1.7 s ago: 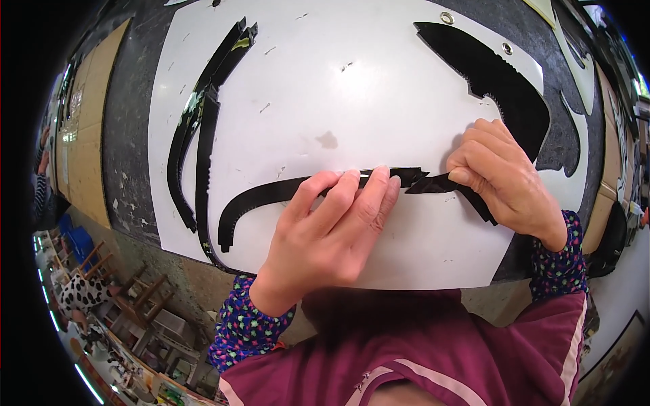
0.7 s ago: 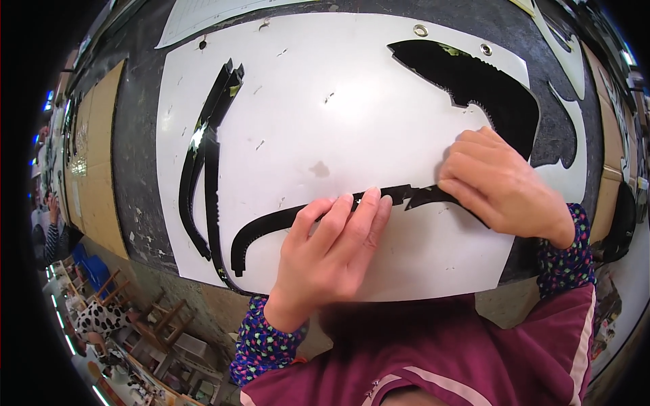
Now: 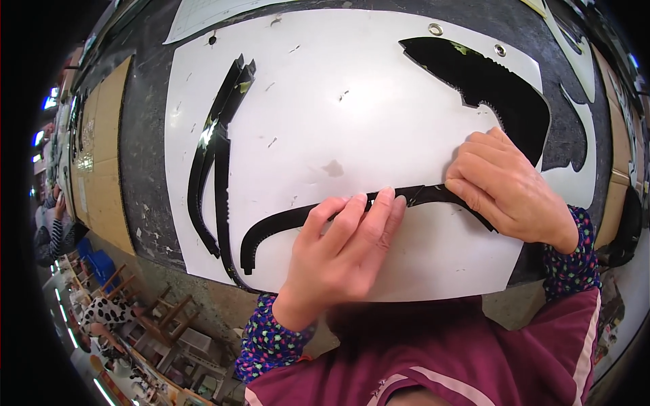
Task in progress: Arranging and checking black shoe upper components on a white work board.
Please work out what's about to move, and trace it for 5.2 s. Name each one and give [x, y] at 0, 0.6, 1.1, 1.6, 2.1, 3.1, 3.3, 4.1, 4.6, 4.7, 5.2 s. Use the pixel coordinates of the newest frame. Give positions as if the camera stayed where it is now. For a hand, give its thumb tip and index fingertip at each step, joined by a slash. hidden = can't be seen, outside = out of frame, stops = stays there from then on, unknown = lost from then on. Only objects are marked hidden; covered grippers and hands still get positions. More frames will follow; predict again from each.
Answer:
curved black strip: [295, 217] [297, 216] [298, 215] [299, 212] [343, 195] [346, 186] [275, 207] hidden hidden hidden hidden
large black shoe upper panel: [505, 91] [505, 91] [507, 92] [505, 91] [516, 97] [520, 98] [495, 105] hidden hidden hidden hidden
curved black strip: [221, 181] [221, 181] [221, 181] [221, 181] [221, 181] [221, 181] [221, 181] [221, 181] [221, 181] [221, 181] [213, 122]
left hand: [371, 218]/[394, 200] [375, 220]/[399, 197] [387, 210]/[402, 196] [386, 205]/[396, 188] [339, 212]/[362, 178] [345, 208]/[366, 178] [349, 211]/[359, 186] [325, 208]/[330, 189] [326, 219]/[335, 205] [308, 218]/[314, 204] [222, 147]/[215, 124]

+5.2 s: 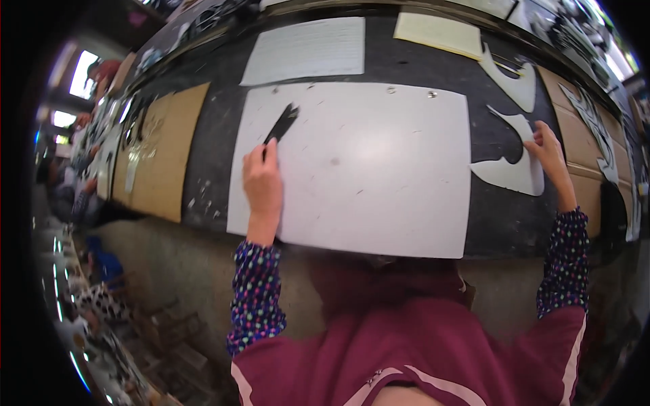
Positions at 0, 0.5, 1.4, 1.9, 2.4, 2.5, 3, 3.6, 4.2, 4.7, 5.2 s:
curved black strip: [274, 137] [352, 164] [314, 197] [315, 197] [316, 195] [317, 196] [316, 195] [319, 194] [319, 195] [307, 194] [330, 189]
black shoe upper panel with white backing: [526, 171] [531, 84] [424, 122] [419, 116] [419, 116] [420, 116] [419, 116] [426, 118] [428, 117] [440, 118] [436, 123]
left hand: [274, 156]/[273, 141] [351, 170]/[355, 152] [361, 203]/[370, 189] [364, 202]/[373, 190] [365, 201]/[369, 192] [365, 202]/[371, 190] [364, 203]/[370, 193] [364, 204]/[377, 190] [364, 204]/[384, 181] [354, 194]/[371, 173] [330, 189]/[344, 178]
right hand: [525, 142]/[534, 125] [544, 98]/[555, 96] [422, 180]/[420, 173] [414, 174]/[414, 172] [414, 173]/[413, 171] [415, 173]/[413, 171] [413, 172]/[411, 169] [413, 173]/[411, 169] [410, 173]/[411, 169] [413, 169]/[416, 158] [355, 152]/[338, 122]

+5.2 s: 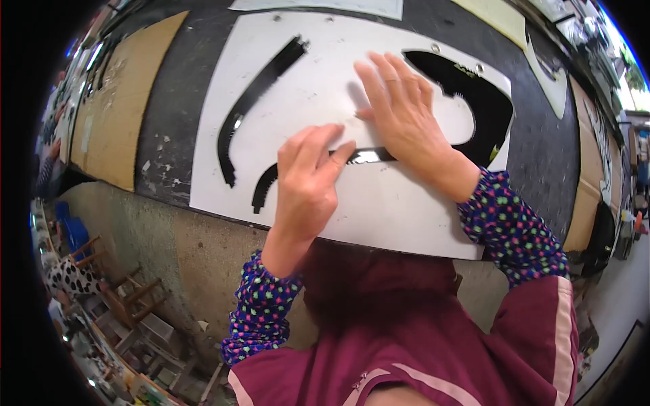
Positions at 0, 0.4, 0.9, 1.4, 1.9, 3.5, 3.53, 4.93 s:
curved black strip: [335, 157] [338, 154] [337, 144] hidden hidden hidden hidden hidden
black shoe upper panel with white backing: [485, 101] [485, 101] [529, 102] hidden hidden hidden hidden hidden
pair of curved black strips: [244, 104] [244, 104] [269, 77] [270, 90] [335, 132] [309, 153] [309, 153] [344, 161]
stack of white-backed shoe panels: hidden hidden hidden hidden hidden [606, 164] [605, 164] [561, 199]
left hand: [331, 156]/[352, 143] [322, 155]/[331, 143] [273, 101]/[273, 80] [258, 111]/[261, 87] [317, 142]/[329, 122] [308, 163]/[323, 150] [306, 164]/[321, 150] [343, 183]/[360, 168]
right hand: [368, 112]/[360, 68] [354, 107]/[352, 66] [504, 74]/[505, 60] unknown

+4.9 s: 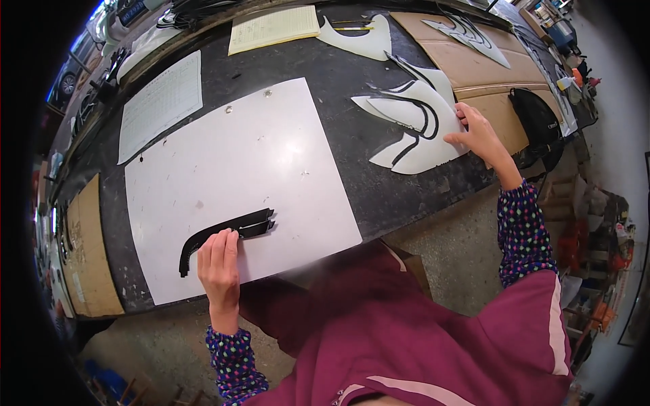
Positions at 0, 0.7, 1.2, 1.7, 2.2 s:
pair of curved black strips: [223, 229] [200, 232] [222, 225] [212, 235] [178, 230]
stack of white-backed shoe panels: [432, 127] [395, 137] stops
black shoe upper panel with white backing: [444, 117] [453, 101] [333, 185] [267, 167] [267, 167]
left hand: [229, 246]/[231, 230] [220, 246]/[220, 243] [251, 243]/[250, 232] [244, 256]/[242, 237] [199, 248]/[192, 232]
right hand: [445, 136]/[455, 105] [461, 117]/[449, 91] [365, 211]/[337, 167] [237, 205]/[244, 187] [205, 230]/[212, 224]

